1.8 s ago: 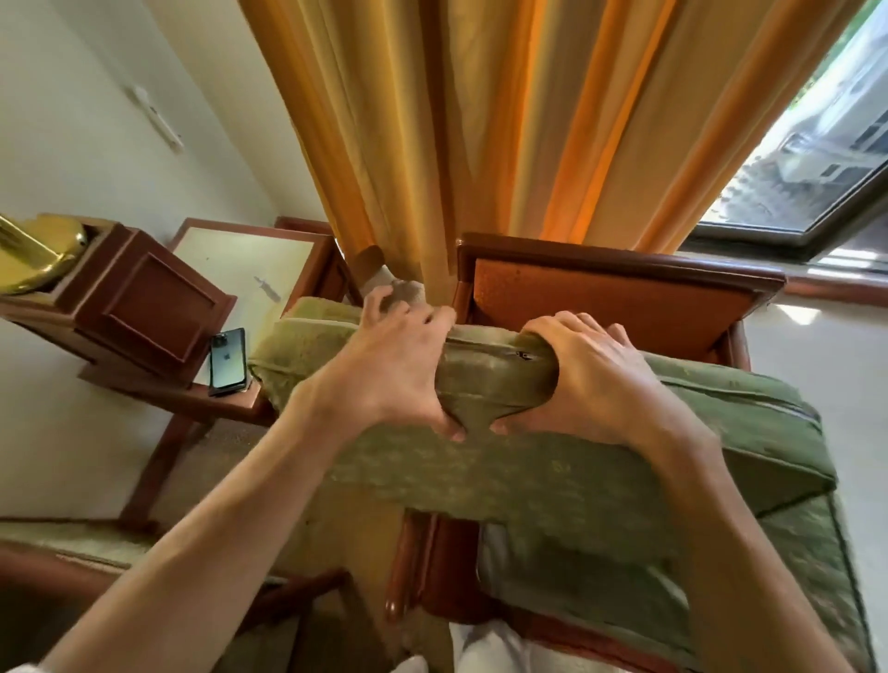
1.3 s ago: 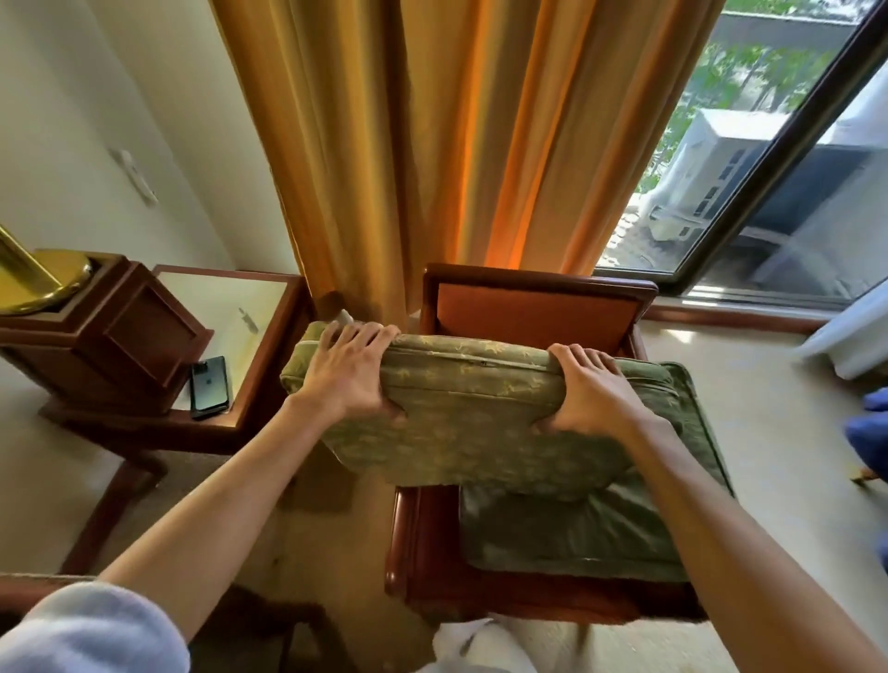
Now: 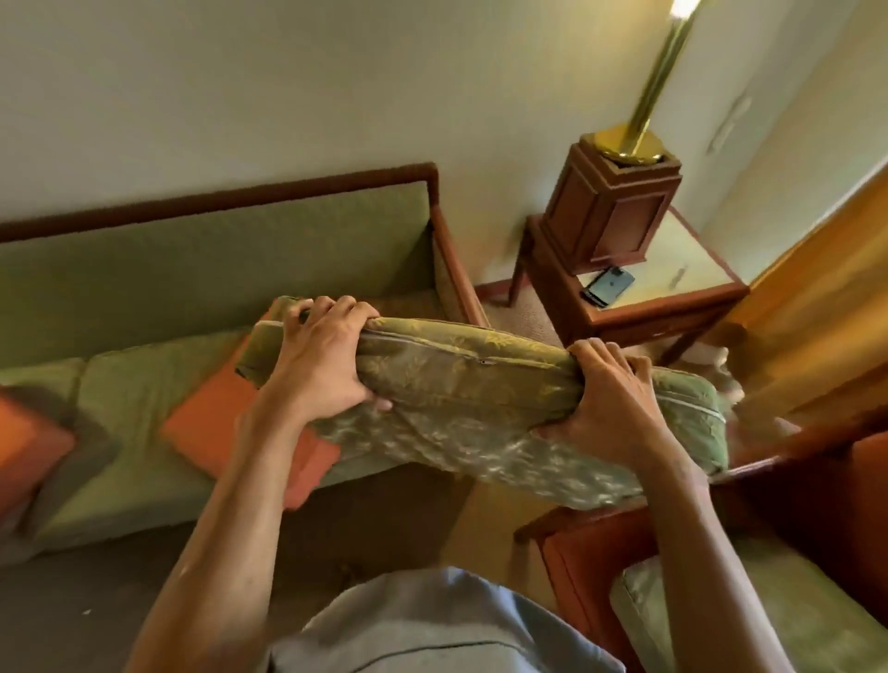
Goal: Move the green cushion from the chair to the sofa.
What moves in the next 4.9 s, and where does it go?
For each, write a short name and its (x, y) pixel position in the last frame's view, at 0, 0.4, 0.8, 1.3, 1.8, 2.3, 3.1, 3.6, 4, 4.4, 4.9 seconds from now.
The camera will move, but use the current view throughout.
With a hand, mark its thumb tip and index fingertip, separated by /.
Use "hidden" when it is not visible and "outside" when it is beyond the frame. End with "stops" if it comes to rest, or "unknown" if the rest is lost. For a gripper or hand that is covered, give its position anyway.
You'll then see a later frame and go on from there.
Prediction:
green patterned cushion: (479, 402) (206, 349) (207, 347) (225, 326) (212, 315) (219, 233) (170, 276) (139, 253) (245, 273) (206, 329) (201, 326)
left hand: (392, 413)/(377, 323) (147, 386)/(94, 316) (155, 389)/(103, 335) (191, 354)/(152, 295) (330, 301)/(317, 258) (142, 232)/(126, 202) (153, 281)/(121, 196) (258, 233)/(225, 115) (119, 256)/(99, 218) (90, 387)/(43, 323) (163, 352)/(126, 303)
right hand: (534, 436)/(561, 368) (271, 350)/(284, 288) (262, 342)/(257, 280) (333, 313)/(323, 256) (331, 303)/(326, 262) (129, 238)/(84, 140) (274, 270)/(258, 216) (241, 228)/(233, 192) (108, 284)/(102, 226) (223, 331)/(217, 279) (246, 328)/(252, 276)

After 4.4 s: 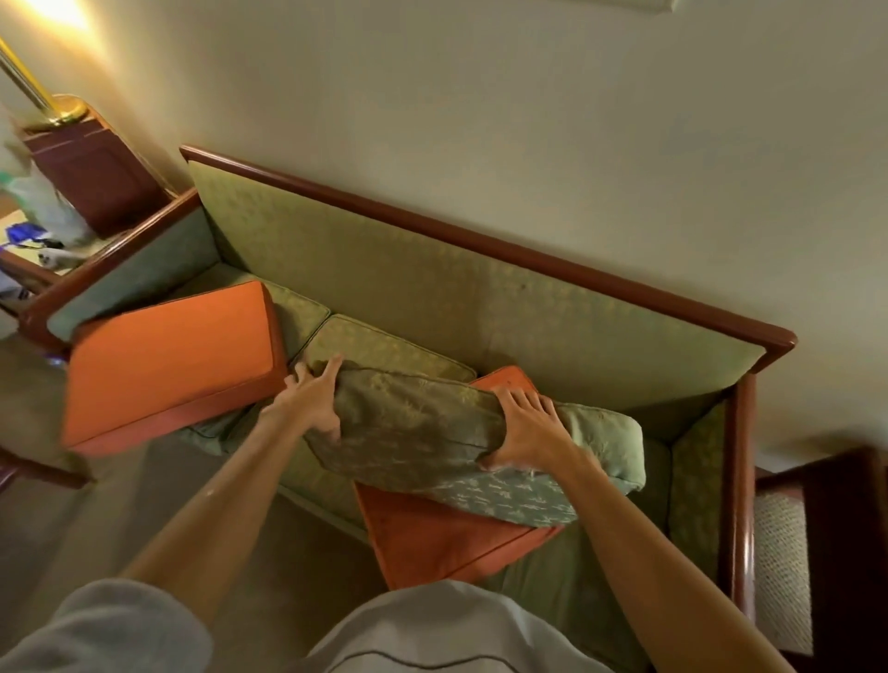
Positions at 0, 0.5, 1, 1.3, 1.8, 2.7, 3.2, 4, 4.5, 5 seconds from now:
green patterned cushion: (458, 441) (455, 432) (457, 412) (455, 409) (427, 378) (377, 264) (391, 265) (377, 276) stops
left hand: (338, 443)/(337, 350) (407, 434)/(403, 358) (412, 409)/(405, 345) (415, 405)/(407, 346) (389, 368)/(385, 329) (349, 253)/(359, 221) (357, 261)/(372, 215) (363, 216)/(356, 198) (370, 201)/(381, 177) (405, 380)/(456, 306)
right hand: (476, 468)/(495, 388) (494, 464)/(528, 399) (493, 428)/(521, 379) (495, 423)/(518, 378) (467, 379)/(485, 337) (404, 272)/(434, 247) (415, 280)/(448, 246) (420, 237)/(451, 242) (404, 228)/(447, 249) (434, 424)/(516, 449)

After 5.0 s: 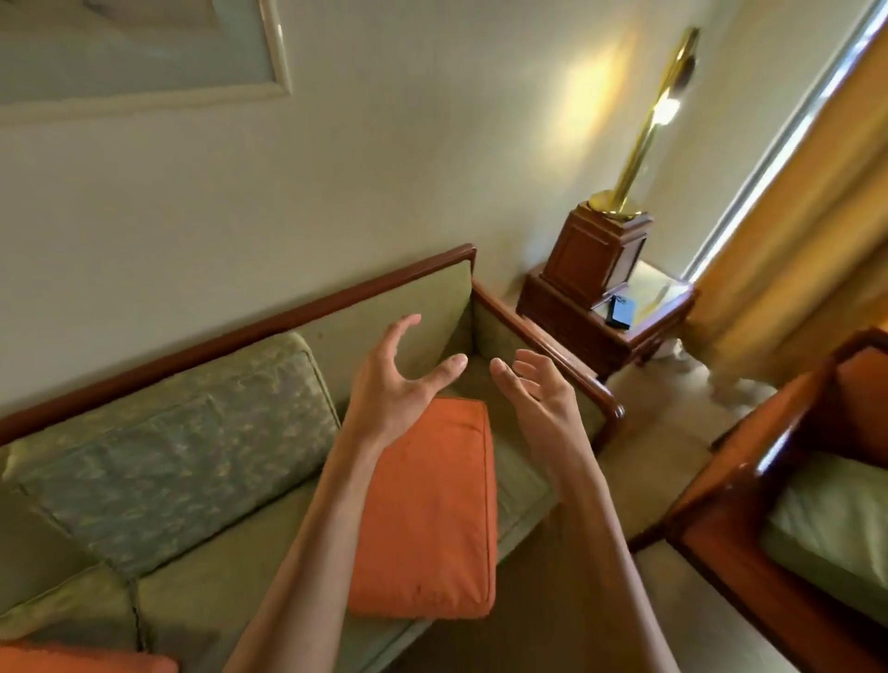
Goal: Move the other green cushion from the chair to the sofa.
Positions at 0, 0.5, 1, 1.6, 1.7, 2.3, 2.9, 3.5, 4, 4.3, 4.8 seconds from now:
green cushion with open zipper: (835, 527) (835, 527) (835, 527) (835, 527) (835, 527) (835, 527) (835, 527) outside outside outside outside
left hand: (465, 356)/(421, 311) outside/(859, 411) outside outside outside outside outside outside outside outside outside
right hand: (498, 361)/(517, 348) outside outside outside outside outside outside outside outside outside outside

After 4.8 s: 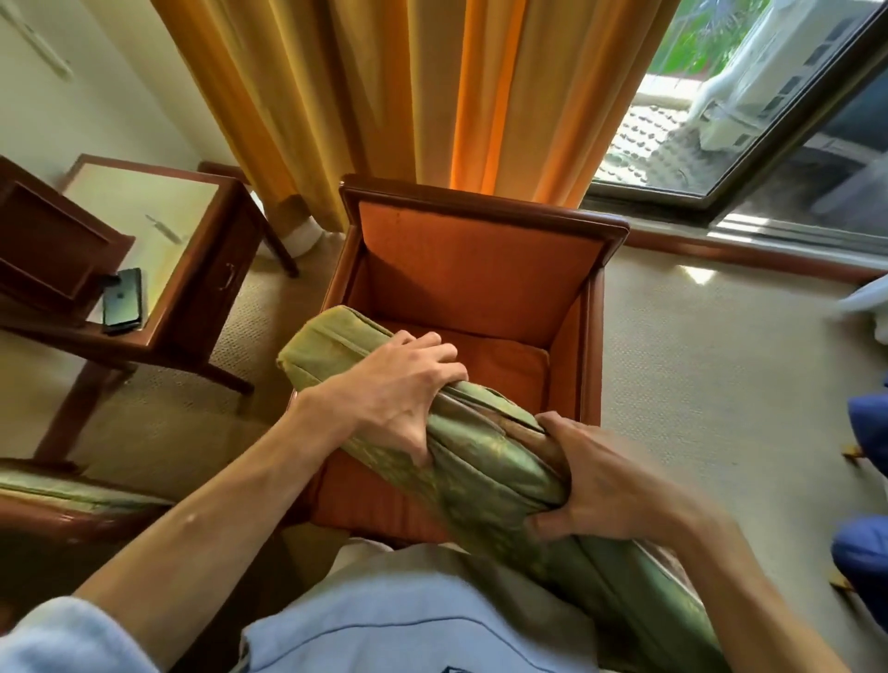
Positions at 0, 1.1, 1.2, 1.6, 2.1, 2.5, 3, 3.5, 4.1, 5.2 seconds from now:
green cushion with open zipper: (493, 479) outside outside outside outside outside outside outside outside outside
left hand: (435, 474)/(461, 386) outside outside outside outside outside outside outside unknown
right hand: (523, 534)/(522, 435) outside outside outside outside outside outside outside unknown

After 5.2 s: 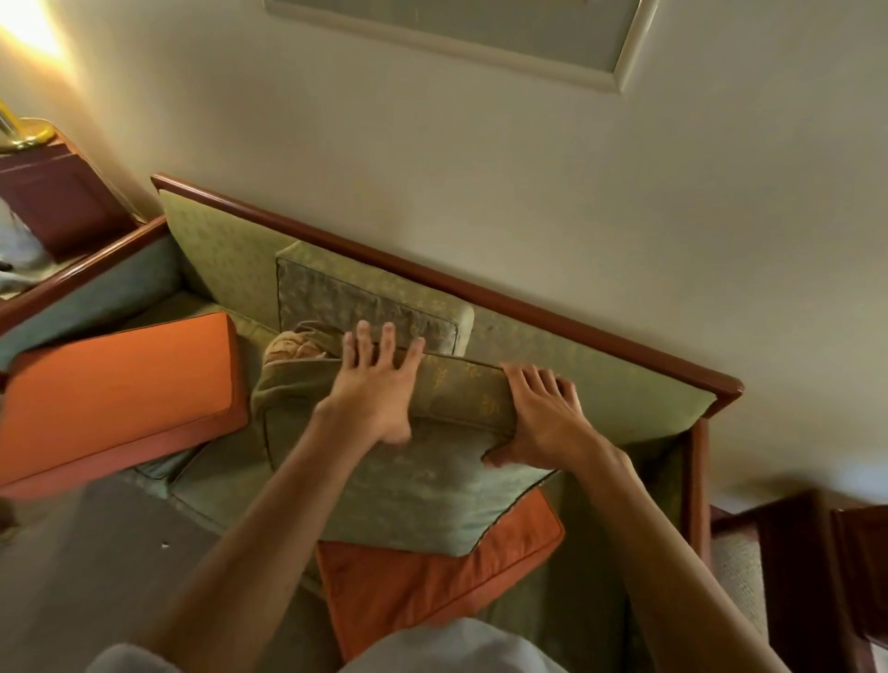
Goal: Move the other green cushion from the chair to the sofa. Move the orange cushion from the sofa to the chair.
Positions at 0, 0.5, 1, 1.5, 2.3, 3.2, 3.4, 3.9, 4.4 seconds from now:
green cushion with open zipper: (409, 444) (426, 454) (485, 474) (389, 448) (377, 440) (388, 344) (394, 338) (397, 341) (422, 379)
left hand: (402, 430)/(408, 322) (553, 483)/(563, 398) (451, 464)/(428, 336) (278, 428)/(279, 331) (317, 444)/(333, 366) (351, 338)/(367, 294) (363, 329)/(376, 289) (365, 334)/(374, 292) (416, 383)/(378, 362)
right hand: (477, 460)/(501, 357) (550, 496)/(560, 409) (417, 433)/(426, 321) (446, 472)/(468, 400) (418, 462)/(452, 403) (412, 353)/(445, 316) (420, 332)/(453, 301) (424, 333)/(452, 302) (422, 373)/(436, 349)

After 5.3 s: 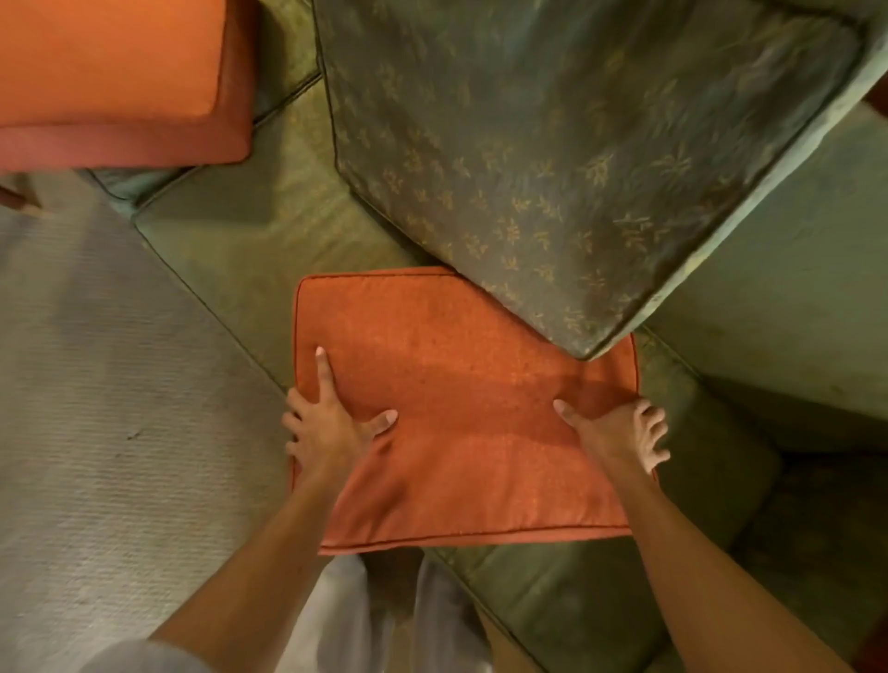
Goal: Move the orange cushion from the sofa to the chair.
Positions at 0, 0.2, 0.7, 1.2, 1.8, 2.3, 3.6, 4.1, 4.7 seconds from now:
orange cushion: (469, 409) (462, 455) (453, 491) (461, 487) (518, 467) (527, 434) (550, 567) outside outside
left hand: (400, 412)/(316, 348) (390, 460)/(306, 389) (442, 355)/(434, 306) (447, 335)/(437, 339) (563, 395)/(555, 397) (504, 480)/(606, 337) outside unknown
right hand: (556, 402)/(649, 406) (549, 463)/(644, 475) (467, 375)/(481, 330) (487, 346)/(486, 359) (636, 446)/(623, 450) (539, 513)/(668, 387) outside unknown

